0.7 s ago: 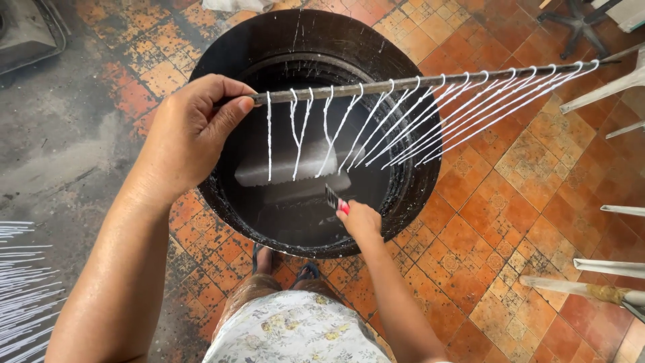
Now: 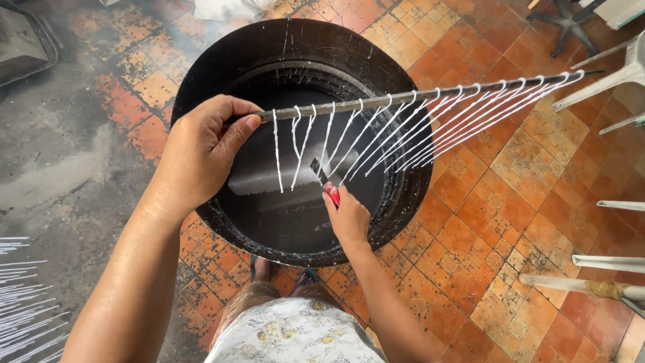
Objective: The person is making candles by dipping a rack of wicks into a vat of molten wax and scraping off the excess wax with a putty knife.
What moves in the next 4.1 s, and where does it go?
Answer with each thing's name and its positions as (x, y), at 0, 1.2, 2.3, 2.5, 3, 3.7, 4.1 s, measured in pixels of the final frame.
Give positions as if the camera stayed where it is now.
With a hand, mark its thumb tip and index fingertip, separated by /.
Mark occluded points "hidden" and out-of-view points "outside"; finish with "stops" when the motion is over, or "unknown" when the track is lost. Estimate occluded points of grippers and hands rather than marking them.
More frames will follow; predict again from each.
wooden rod with white wicks: (403, 98) (399, 75) (398, 80) (399, 85) (409, 92) (422, 104) (424, 104)
putty knife with red and wooden handle: (326, 185) (362, 185) (311, 200) (313, 212) (312, 172) (322, 220) (349, 193)
left hand: (253, 118)/(261, 117) (232, 104)/(240, 104) (240, 109)/(248, 109) (244, 115)/(252, 113) (253, 124)/(261, 123) (266, 129)/(274, 128) (265, 131)/(273, 130)
right hand: (325, 195)/(337, 204) (360, 192)/(368, 202) (310, 208)/(323, 213) (314, 219)/(328, 228) (309, 184)/(318, 183) (322, 227)/(333, 234) (345, 207)/(352, 214)

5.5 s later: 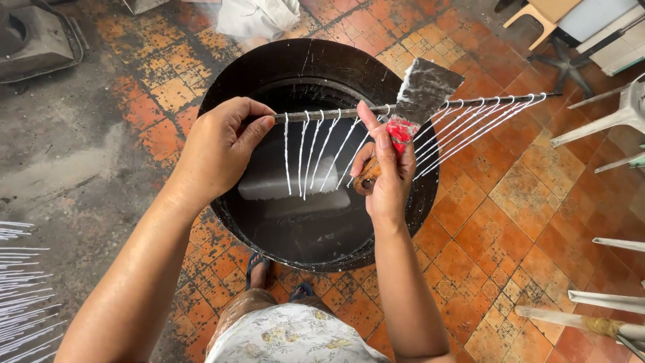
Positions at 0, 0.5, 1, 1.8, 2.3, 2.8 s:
wooden rod with white wicks: (393, 109) (380, 109) (377, 115) (344, 87) (195, 134) outside
putty knife with red and wooden handle: (403, 126) (381, 127) (362, 133) (470, 189) (479, 85) (296, 79)
left hand: (267, 115)/(273, 118) (262, 117)/(269, 119) (262, 120)/(267, 124) (167, 110)/(170, 105) outside outside
right hand: (384, 138)/(373, 138) (360, 138)/(351, 139) (341, 145)/(334, 144) (456, 186)/(446, 190) (459, 91)/(454, 65) (243, 55)/(266, 33)

